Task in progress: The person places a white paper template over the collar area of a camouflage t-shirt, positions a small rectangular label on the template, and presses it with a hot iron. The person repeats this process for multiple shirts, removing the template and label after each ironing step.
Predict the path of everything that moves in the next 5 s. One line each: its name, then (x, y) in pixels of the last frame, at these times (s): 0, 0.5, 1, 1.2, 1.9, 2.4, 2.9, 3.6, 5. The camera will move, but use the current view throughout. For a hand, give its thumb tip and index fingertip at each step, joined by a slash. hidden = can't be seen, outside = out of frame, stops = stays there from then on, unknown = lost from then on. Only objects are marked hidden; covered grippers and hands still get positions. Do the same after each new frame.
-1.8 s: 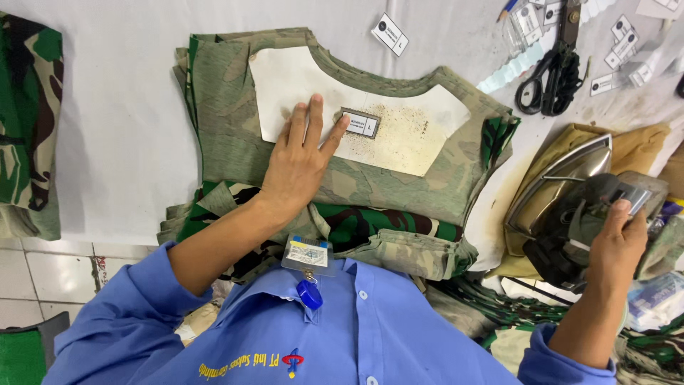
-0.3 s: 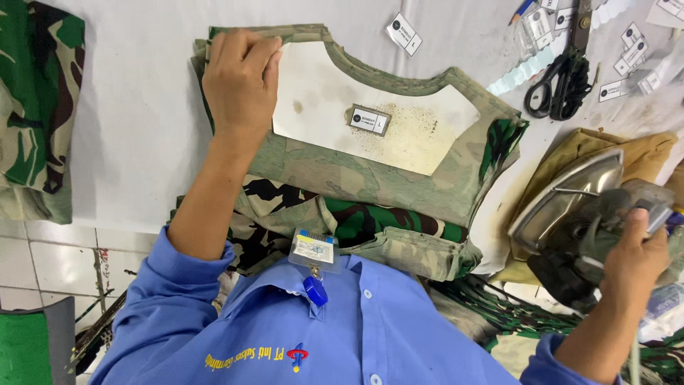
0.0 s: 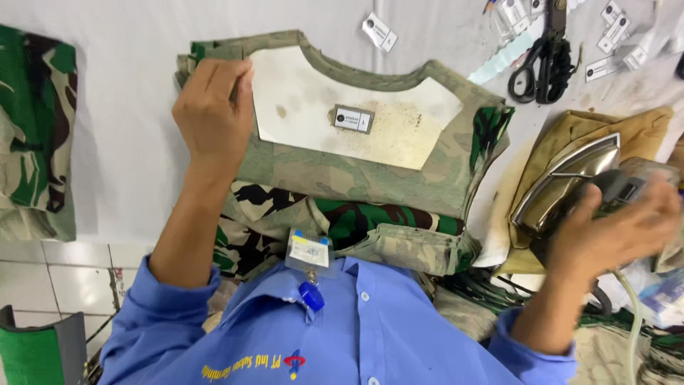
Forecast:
white paper collar template: (355, 111) (361, 105) (314, 78) (198, 34) (194, 16) (194, 16) (194, 16) (171, 1) (362, 101)
camouflage t-shirt panel: (337, 222) (337, 222) (337, 222) (327, 232) (343, 169) (349, 119) (345, 97) stops
left hand: (250, 68)/(247, 65) (262, 69)/(255, 59) (151, 69)/(158, 67) (219, 144)/(176, 100) (230, 102)/(237, 114) (244, 49)/(248, 43) (319, 134)/(295, 39) (95, 10)/(81, 17) (350, 137)/(346, 82)
right hand: (590, 184)/(639, 175) (414, 141)/(417, 123) (415, 197)/(414, 183) (391, 245)/(396, 223) (449, 177)/(445, 174) (460, 83)/(464, 84) (449, 105)/(471, 77) (452, 76)/(457, 70) (391, 32)/(407, 20)

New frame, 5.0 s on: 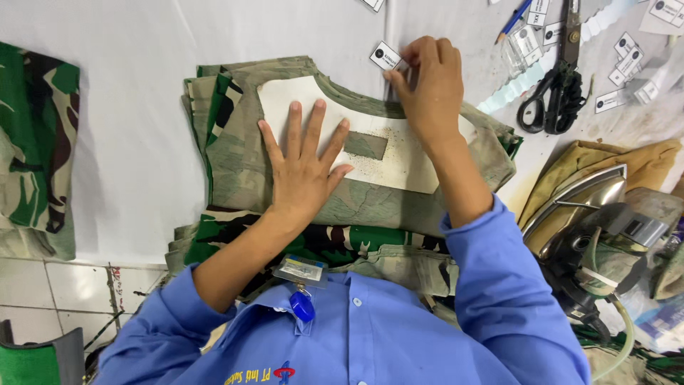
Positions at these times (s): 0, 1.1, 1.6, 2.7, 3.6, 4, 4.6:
white paper collar template: (366, 137) (366, 137) (366, 137) (366, 137) (364, 144) (322, 119) hidden
steam iron: (596, 241) (596, 241) (596, 241) (450, 193) (539, 232) (598, 232) (598, 232)
small white size label: (387, 58) (377, 152) (368, 147) stops
left hand: (351, 168)/(349, 119) (352, 164)/(348, 126) (347, 167)/(353, 133) (344, 166)/(354, 141) (276, 104)/(270, 95) (210, 84)/(198, 62) (257, 265)/(259, 252)
right hand: (396, 70)/(413, 60) (389, 155)/(391, 148) (376, 172)/(369, 147) (457, 217)/(472, 172) (576, 215)/(570, 201) (532, 259)/(569, 219) (405, 284)/(403, 278)

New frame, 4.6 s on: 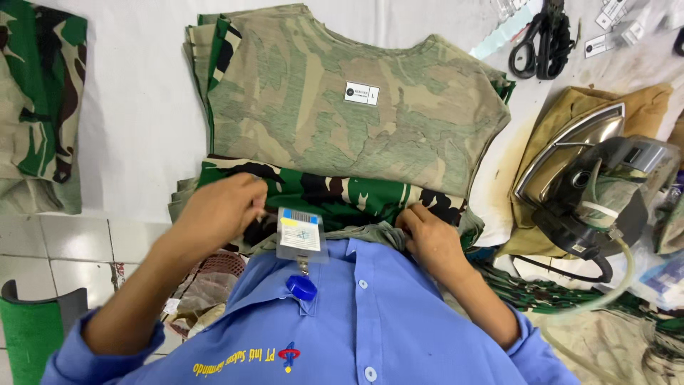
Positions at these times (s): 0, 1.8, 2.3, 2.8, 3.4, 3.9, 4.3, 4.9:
white paper collar template: hidden outside outside (363, 87) (355, 82) stops
camouflage t-shirt panel: (347, 214) (349, 137) stops
left hand: (258, 210)/(260, 198) (301, 117)/(282, 40) outside (288, 59)/(288, 46) (339, 104)/(333, 53) (342, 100)/(333, 51) stops
right hand: (406, 232)/(404, 225) (468, 73)/(473, 43) (431, 79)/(432, 61) (434, 106)/(440, 108) (422, 112)/(440, 123) outside outside outside

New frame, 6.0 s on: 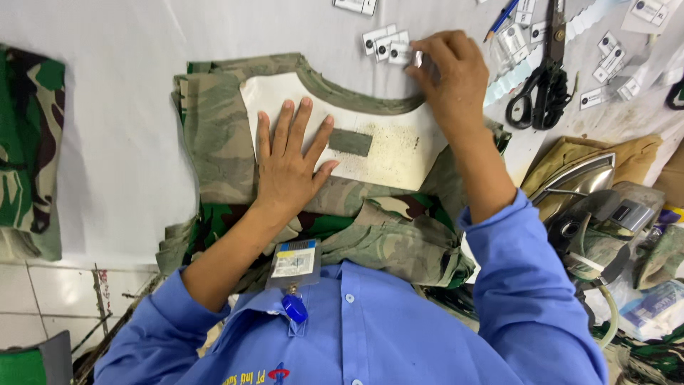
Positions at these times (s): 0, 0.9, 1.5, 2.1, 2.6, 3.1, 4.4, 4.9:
small white size label: (404, 53) (421, 54) (433, 29) (426, 29) (410, 104) (350, 142) stops
left hand: (341, 155)/(332, 116) (339, 155)/(332, 115) (341, 158)/(335, 117) (340, 156)/(332, 116) (335, 159)/(329, 119) (329, 162)/(326, 127) (325, 163)/(336, 137) (331, 164)/(336, 134)
right hand: (407, 60)/(420, 43) (434, 59)/(449, 54) (439, 57)/(447, 53) (434, 31)/(451, 17) (417, 95)/(421, 96) (360, 140)/(365, 134) (436, 95)/(433, 92) (367, 164)/(360, 147)

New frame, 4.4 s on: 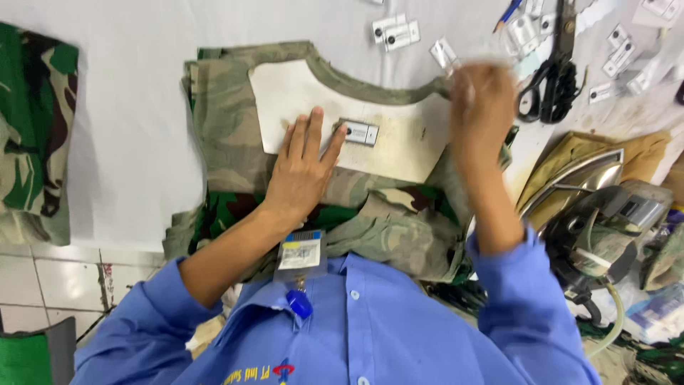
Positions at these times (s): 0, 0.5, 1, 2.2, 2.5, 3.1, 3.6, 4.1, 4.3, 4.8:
white paper collar template: (358, 120) (358, 120) (358, 120) (358, 120) (358, 120) (359, 125) (354, 131) (343, 25) stops
steam iron: (593, 222) (593, 222) (593, 222) (448, 180) (431, 167) (524, 217) (595, 223) stops
camouflage t-shirt panel: hidden hidden hidden hidden hidden (361, 226) (361, 226) (360, 232) (359, 228) (398, 227)
left hand: (332, 153)/(345, 126) (339, 154)/(345, 123) (337, 155)/(346, 126) (336, 155)/(346, 127) (334, 157)/(343, 127) (272, 88)/(258, 72) (239, 77)/(227, 75) (282, 236)/(270, 234) (271, 246)/(274, 236) (393, 221)/(378, 184)
right hand: (446, 84)/(443, 81) (375, 154)/(369, 136) (392, 161)/(388, 138) (447, 195)/(470, 163) (413, 193)/(443, 169) (554, 200)/(554, 190) (481, 204)/(502, 178) (443, 212)/(453, 195) (439, 213)/(440, 198) (492, 192)/(482, 191)

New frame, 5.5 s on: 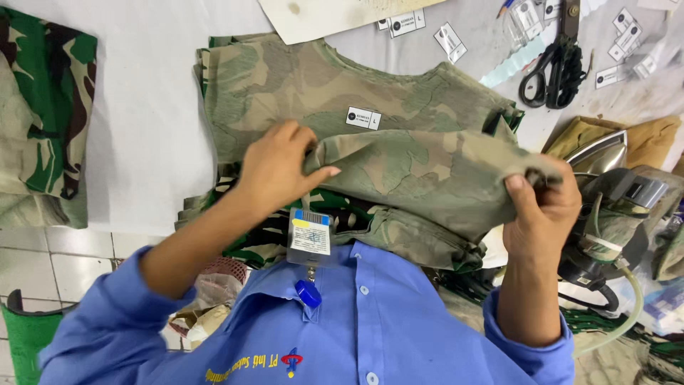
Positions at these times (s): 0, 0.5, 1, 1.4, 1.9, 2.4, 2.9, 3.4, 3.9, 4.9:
white paper collar template: (337, 13) (337, 13) (337, 13) (337, 13) outside (381, 117) (370, 109) stops
small white size label: (450, 42) (450, 42) (450, 42) (450, 42) (450, 42) (450, 42) (450, 42) (491, 53) (434, 111) (370, 118)
camouflage t-shirt panel: (406, 171) (354, 147) (364, 124) (361, 167) stops
left hand: (328, 170)/(313, 149) (246, 82)/(252, 69) (265, 59)/(289, 37) (326, 164)/(327, 84) outside (290, 68)/(289, 72) (356, 127)/(352, 85) (358, 126)/(352, 83) (358, 127)/(351, 85) (349, 130)/(351, 91)
right hand: (515, 176)/(530, 169) (498, 123)/(501, 115) (483, 107)/(489, 87) (489, 116)/(524, 88) (475, 126)/(480, 107) (461, 129)/(468, 143) (468, 100)/(493, 101) (499, 55)/(502, 62) (441, 113)/(444, 116) (392, 122)/(416, 98)

